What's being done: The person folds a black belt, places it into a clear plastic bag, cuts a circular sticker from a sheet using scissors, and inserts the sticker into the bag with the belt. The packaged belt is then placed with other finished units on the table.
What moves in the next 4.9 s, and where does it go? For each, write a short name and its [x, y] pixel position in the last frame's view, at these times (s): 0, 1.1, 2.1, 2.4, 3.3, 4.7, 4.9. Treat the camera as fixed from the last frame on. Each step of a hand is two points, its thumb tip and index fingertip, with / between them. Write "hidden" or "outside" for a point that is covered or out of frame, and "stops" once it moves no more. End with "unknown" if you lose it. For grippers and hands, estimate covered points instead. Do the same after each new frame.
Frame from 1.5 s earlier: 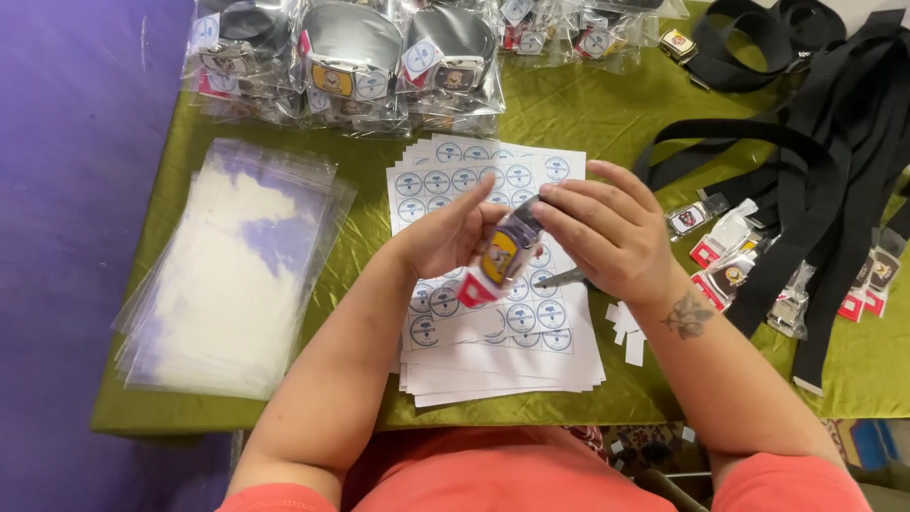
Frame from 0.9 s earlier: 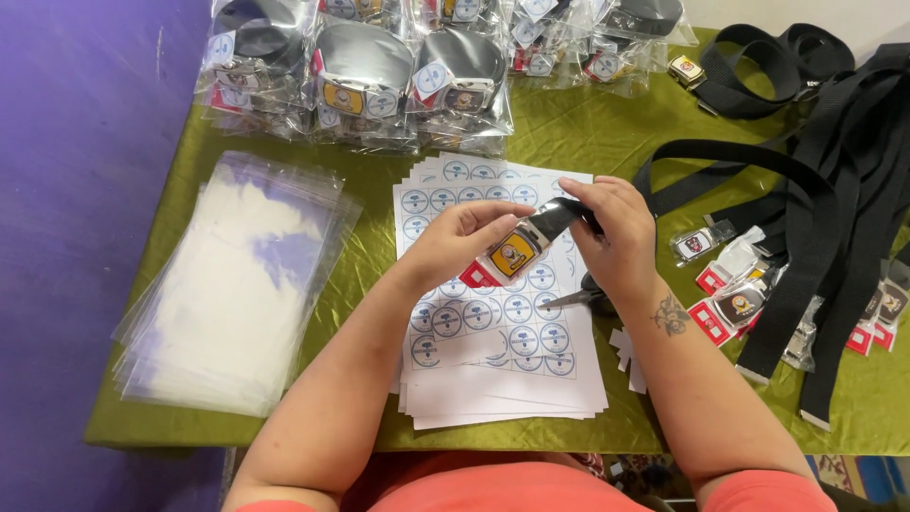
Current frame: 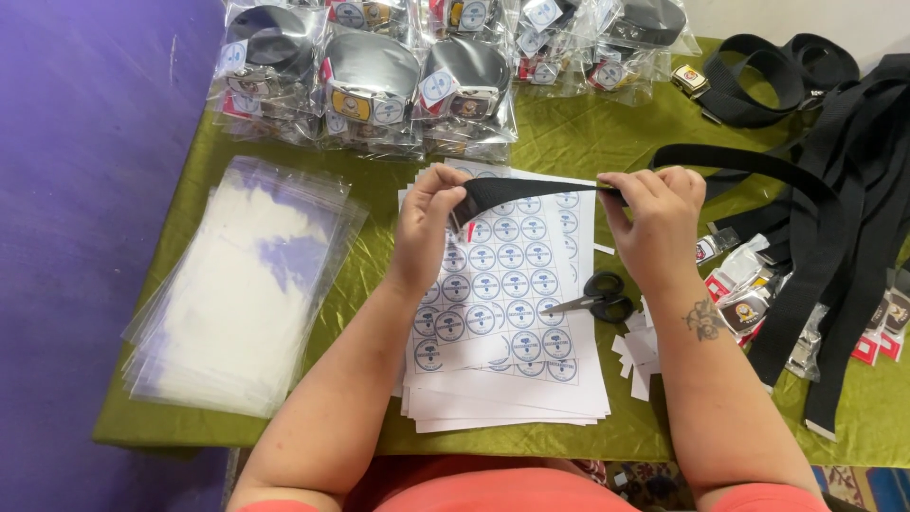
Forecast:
black belt with yellow buckle and red tag: [665, 155] [668, 87] [637, 148] [634, 144] [532, 216] [524, 183] [514, 214]
left hand: [460, 186]/[473, 192] [311, 155]/[328, 168] [416, 163]/[418, 162] [413, 158]/[418, 163] [436, 201]/[426, 193] [432, 200]/[430, 187] [449, 210]/[442, 194]
right hand: [605, 190]/[604, 177] outside/[869, 101] [686, 321]/[674, 274] [714, 295]/[696, 284] [538, 232]/[544, 228] [542, 247]/[539, 220] [511, 240]/[520, 217]

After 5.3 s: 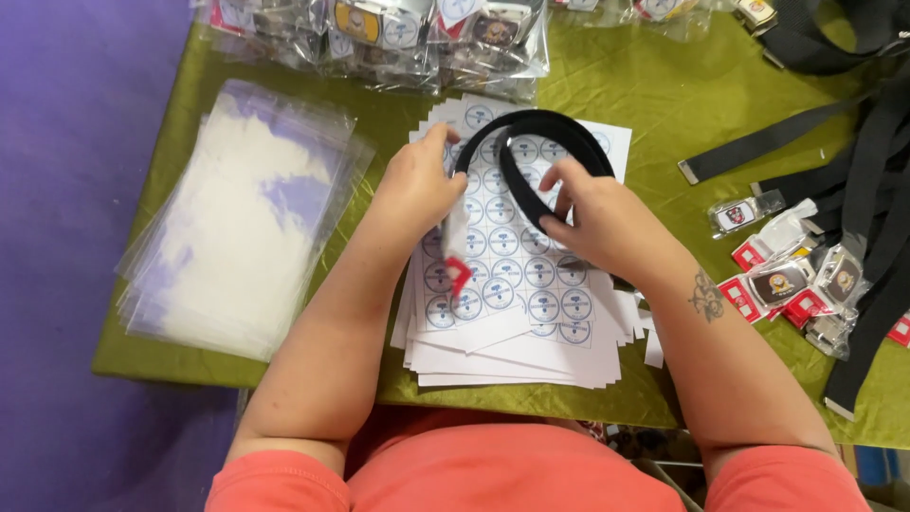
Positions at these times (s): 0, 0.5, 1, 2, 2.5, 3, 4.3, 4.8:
black belt with yellow buckle and red tag: [526, 164] [543, 184] [546, 173] [543, 170] [554, 177] [574, 211] [522, 224] [504, 202]
left hand: [460, 178]/[454, 146] [474, 191]/[494, 157] [507, 216]/[503, 198] [503, 209]/[515, 208] [513, 237]/[516, 228] [553, 258]/[517, 243] [484, 185]/[505, 181] [550, 220]/[536, 221]
right hand: [550, 227]/[552, 192] [553, 221]/[549, 210] [522, 253]/[547, 231] [667, 150]/[655, 147] [666, 145]/[690, 88] [606, 168]/[593, 132] [541, 211]/[540, 174] [543, 189]/[545, 173]

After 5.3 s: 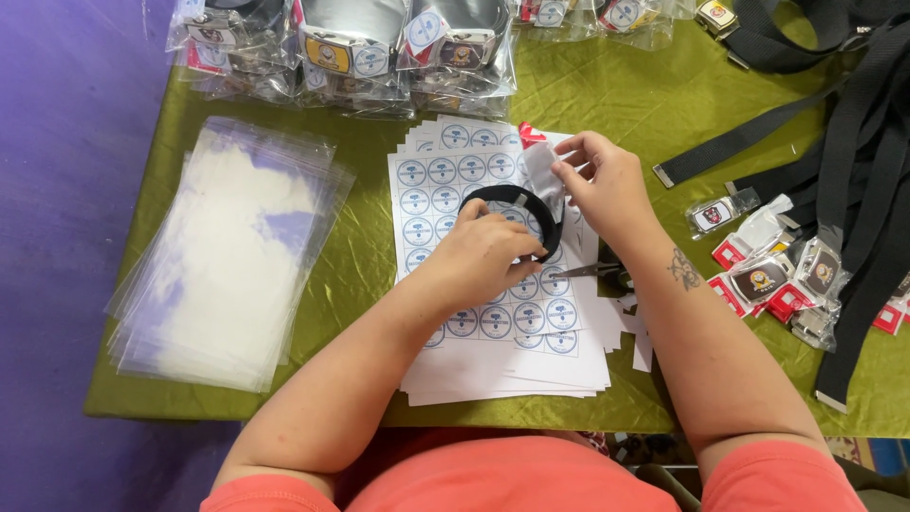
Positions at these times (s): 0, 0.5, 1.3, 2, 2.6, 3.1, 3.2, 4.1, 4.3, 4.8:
black belt with yellow buckle and red tag: [515, 216] [531, 216] [535, 168] [531, 172] [508, 157] [524, 170] [525, 170] [524, 183] [552, 179] [564, 180]
left hand: [531, 265]/[538, 256] [497, 248]/[517, 249] [493, 195]/[499, 183] [491, 175]/[472, 144] [504, 201]/[515, 178] [481, 215]/[489, 189] [483, 212]/[485, 198] [369, 162]/[357, 151] [289, 191]/[272, 182] [287, 207]/[285, 206]
right hand: [557, 168]/[558, 154] [553, 173]/[541, 160] [514, 214]/[530, 204] [534, 197]/[536, 189] [549, 175]/[581, 104] [526, 209]/[521, 191] [532, 209]/[525, 192] [523, 224]/[522, 204] [547, 215]/[545, 194] [556, 221]/[559, 201]

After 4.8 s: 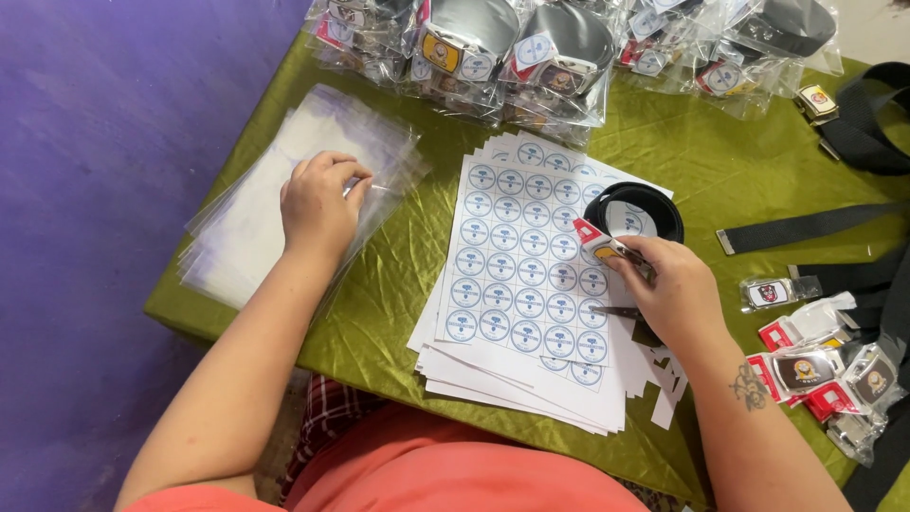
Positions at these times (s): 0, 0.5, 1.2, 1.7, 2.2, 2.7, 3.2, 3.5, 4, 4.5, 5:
black belt with yellow buckle and red tag: [631, 223] [640, 221] [637, 224] [629, 226] [610, 228] [623, 228] [643, 233] [645, 234] [645, 239] [646, 242] [652, 232]
clear plastic bag: [301, 203] [468, 201] [468, 191] [468, 191] [468, 191] [468, 191] [473, 191] [501, 194] stops
left hand: [366, 183]/[365, 182] [506, 259]/[506, 258] [602, 229]/[589, 224] [588, 227]/[584, 217] [581, 221]/[574, 210] [581, 221]/[581, 192] [537, 219]/[534, 216] [550, 235]/[566, 211] [549, 237]/[570, 225] [548, 239]/[564, 221] [559, 251]/[561, 228]
right hand: [614, 260]/[621, 242] [618, 254]/[628, 236] [617, 256]/[621, 237] [618, 260]/[620, 240] [608, 276]/[627, 212] [607, 275]/[601, 227] [620, 272]/[612, 224] [620, 272]/[595, 229] [619, 278]/[591, 235] [620, 280]/[628, 224] [633, 268]/[641, 246]

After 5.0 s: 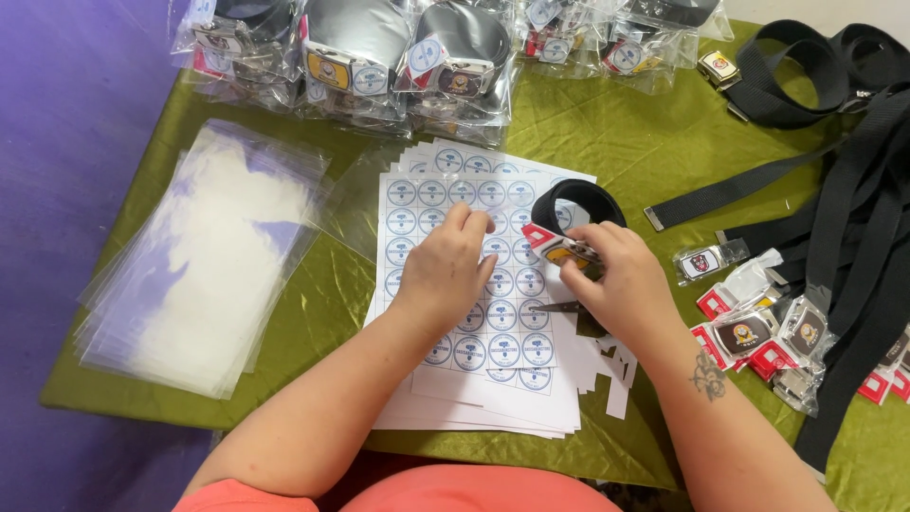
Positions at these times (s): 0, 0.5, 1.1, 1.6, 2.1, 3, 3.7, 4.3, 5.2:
black belt with yellow buckle and red tag: [576, 223] [541, 229] [521, 254] [536, 248] [525, 269] [516, 277] [509, 273] [517, 274] [521, 260]
clear plastic bag: [419, 210] [416, 216] [416, 221] [415, 221] [415, 219] [416, 225] [422, 225] [433, 205] [447, 219]
left hand: [488, 257]/[487, 234] [475, 254]/[483, 217] [478, 254]/[490, 217] [477, 249]/[488, 221] [483, 265]/[499, 221] [470, 295]/[491, 221] [485, 286]/[510, 246] [495, 296]/[523, 268] [496, 287]/[516, 248]
right hand: [564, 262]/[568, 238] [551, 281]/[542, 263] [537, 307]/[529, 292] [551, 297]/[544, 282] [548, 324]/[539, 309] [534, 323]/[529, 311] [513, 329]/[512, 313] [522, 315]/[522, 295] [511, 291]/[526, 278]

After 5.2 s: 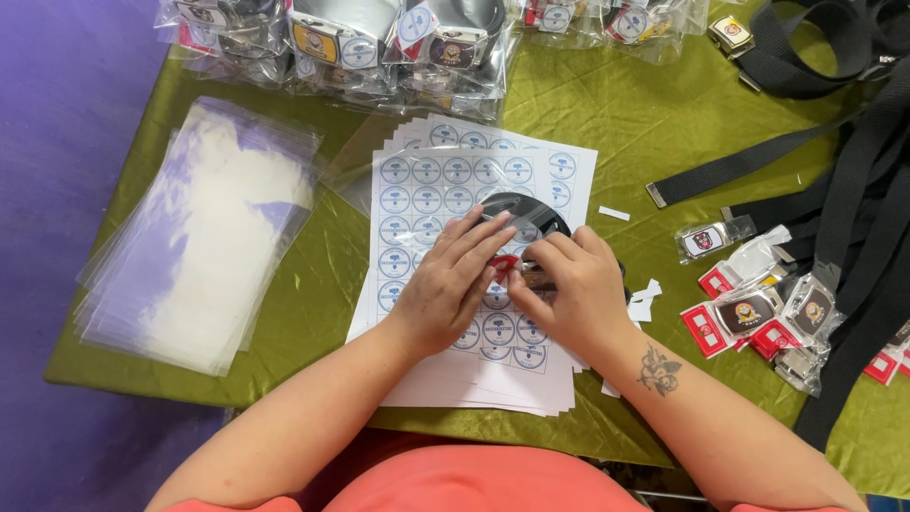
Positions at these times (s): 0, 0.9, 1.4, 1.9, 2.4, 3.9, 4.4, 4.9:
black belt with yellow buckle and red tag: [520, 242] [518, 231] [520, 227] [522, 221] [504, 230] [508, 244] [504, 236] [510, 237]
clear plastic bag: [441, 199] [441, 189] [439, 189] [438, 183] [417, 194] [434, 223] [432, 213] [441, 224]
left hand: [494, 270]/[515, 229] [483, 255]/[497, 218] [490, 264]/[481, 266] [509, 282]/[505, 245] [464, 230]/[443, 217] [492, 249]/[485, 221] [480, 237]/[482, 224] [502, 255]/[502, 220]
right hand: [510, 273]/[526, 260] [510, 286]/[492, 267] [511, 273]/[497, 249] [519, 264]/[512, 233] [516, 279]/[511, 250] [500, 291]/[507, 240] [516, 289]/[516, 258] [511, 302]/[512, 277]

